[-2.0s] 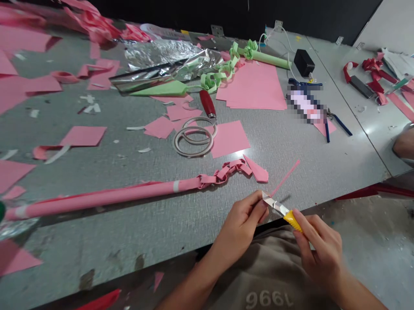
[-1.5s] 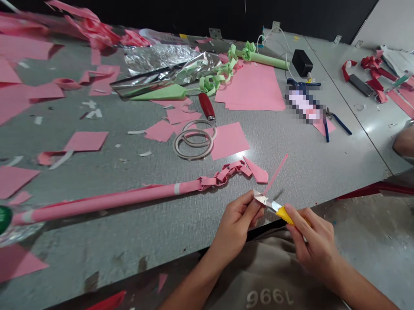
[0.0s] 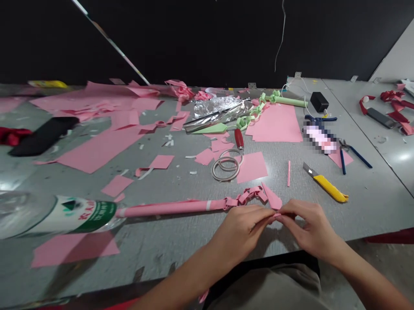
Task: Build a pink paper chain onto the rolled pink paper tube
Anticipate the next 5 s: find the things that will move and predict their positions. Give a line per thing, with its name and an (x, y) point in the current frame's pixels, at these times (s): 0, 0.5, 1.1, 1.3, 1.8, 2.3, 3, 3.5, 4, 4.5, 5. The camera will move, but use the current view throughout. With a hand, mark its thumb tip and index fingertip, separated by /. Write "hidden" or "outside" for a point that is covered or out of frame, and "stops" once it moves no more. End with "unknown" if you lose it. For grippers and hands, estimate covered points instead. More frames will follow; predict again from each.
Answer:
thin pink paper strip: (277, 215) (275, 208) (257, 228) (253, 231) (252, 230) (193, 189) (242, 170) (237, 175) (220, 171) (229, 175) (234, 176)
thin white tape roll: (225, 169) (225, 169) (225, 169) (225, 169) (225, 169) (228, 171) (257, 173) (262, 164) (281, 155) (276, 156) (276, 156)
left hand: (274, 216)/(281, 219) (272, 209)/(277, 215) (258, 226)/(259, 237) (248, 235)/(256, 241) (241, 242)/(251, 246) (187, 187)/(200, 194) (249, 169)/(251, 174) (254, 175)/(249, 180) (244, 173)/(237, 175) (255, 179)/(250, 184) (237, 171)/(258, 168)
right hand: (276, 217)/(273, 223) (277, 206)/(276, 216) (261, 226)/(261, 236) (256, 230)/(256, 240) (257, 229)/(253, 240) (235, 175)/(234, 180) (254, 173)/(251, 181) (254, 175)/(260, 190) (270, 165)/(269, 168) (248, 182)/(251, 190) (264, 167)/(268, 170)

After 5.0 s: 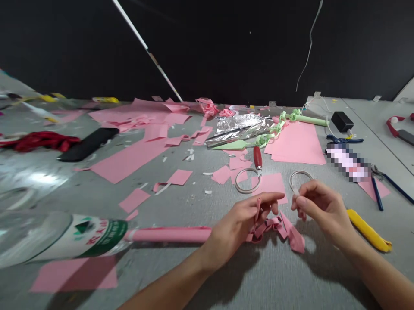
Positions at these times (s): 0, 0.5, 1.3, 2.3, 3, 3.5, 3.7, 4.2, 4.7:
thin pink paper strip: (258, 208) (281, 213) (282, 213) (278, 211) (269, 210) (269, 209) (269, 211) (271, 217) (274, 227)
left hand: (262, 202)/(284, 198) (279, 216)/(290, 222) (284, 220)/(287, 230) (277, 203)/(277, 230) (267, 204)/(269, 208) (266, 204)/(266, 209) (266, 205)/(266, 210) (271, 209)/(266, 215) (272, 213)/(269, 220)
right hand: (293, 199)/(297, 202) (284, 216)/(301, 195) (282, 215)/(295, 194) (282, 214)/(293, 203) (276, 220)/(290, 202) (276, 222)/(285, 201) (276, 225)/(276, 202) (274, 226)/(272, 202) (280, 212)/(280, 199)

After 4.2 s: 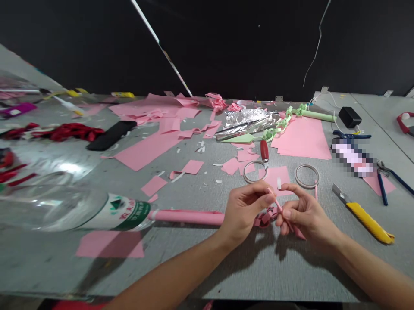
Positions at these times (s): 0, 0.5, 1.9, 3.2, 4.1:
thin pink paper strip: (277, 203) (279, 212) (286, 237) (282, 202) (289, 196)
left hand: (278, 195)/(272, 201) (279, 198)/(275, 205) (296, 242)/(289, 233) (278, 198)/(282, 209) (279, 196)/(281, 204)
right hand: (279, 211)/(278, 192) (286, 199)/(286, 189) (284, 229)/(295, 231) (277, 210)/(280, 224) (285, 202)/(285, 214)

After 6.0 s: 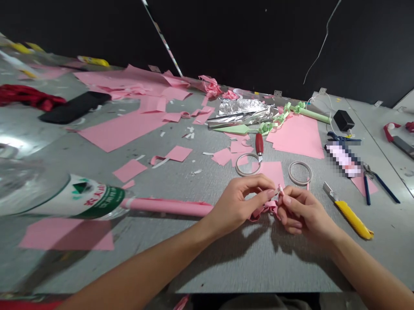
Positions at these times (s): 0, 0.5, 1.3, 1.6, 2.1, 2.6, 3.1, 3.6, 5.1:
thin pink paper strip: (281, 192) (281, 191) (278, 196) (277, 197) (278, 196) (281, 207) (276, 220) (276, 221) (276, 224)
left hand: (275, 193)/(276, 199) (274, 191)/(273, 200) (272, 194)/(274, 204) (274, 198)/(277, 203) (273, 196)/(278, 205) (279, 197)/(277, 203) (283, 207)/(284, 204) (282, 208)/(284, 207) (286, 211)/(283, 207)
right hand: (282, 196)/(282, 207) (283, 192)/(281, 209) (279, 196)/(274, 215) (277, 196)/(273, 214) (280, 195)/(277, 214) (276, 197)/(273, 219) (284, 203)/(279, 209) (283, 202)/(279, 208) (283, 206)/(281, 212)

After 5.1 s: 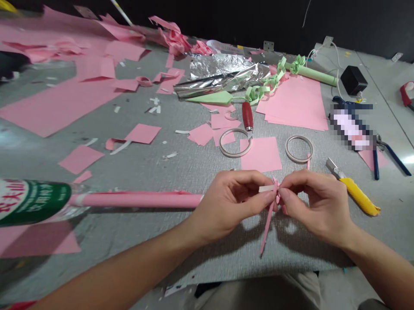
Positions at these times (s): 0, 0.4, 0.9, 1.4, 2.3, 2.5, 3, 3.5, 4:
thin pink paper strip: (269, 217) (269, 217) (266, 225) (272, 213) (271, 201) (273, 198) (282, 191) (282, 190) (284, 199)
left hand: (283, 200)/(278, 195) (285, 199)/(278, 196) (285, 201)/(278, 202) (289, 207)/(279, 202) (281, 189)/(276, 196) (280, 189)/(278, 195) (283, 191)/(279, 200) (284, 191)/(278, 205) (286, 198)/(280, 213)
right hand: (278, 194)/(276, 202) (278, 192)/(275, 201) (279, 195)/(279, 204) (283, 193)/(284, 200) (277, 190)/(278, 185) (280, 190)/(281, 197) (289, 189)/(291, 200) (285, 187)/(285, 188) (288, 207)/(284, 201)

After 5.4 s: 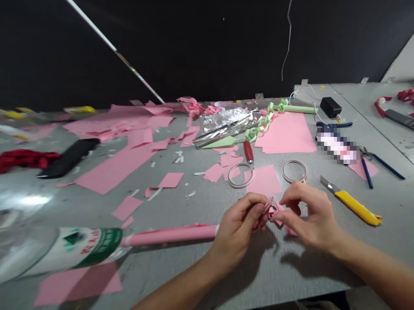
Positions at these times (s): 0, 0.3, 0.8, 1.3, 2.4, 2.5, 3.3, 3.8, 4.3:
thin pink paper strip: (269, 207) (268, 205) (270, 207) (270, 205) (273, 203) (274, 203) (273, 206) (273, 196) (285, 211)
left hand: (265, 201)/(268, 210) (265, 203)/(269, 212) (268, 206)/(274, 219) (270, 204)/(272, 214) (272, 205)/(274, 218) (273, 205)/(274, 219) (272, 206)/(269, 224) (270, 202)/(267, 221) (275, 212)/(278, 218)
right hand: (271, 210)/(281, 211) (277, 207)/(275, 215) (282, 190)/(278, 197) (273, 206)/(268, 203) (276, 199)/(275, 196) (277, 197)/(278, 202) (275, 201)/(269, 199) (277, 206)/(266, 181) (301, 211)/(296, 212)

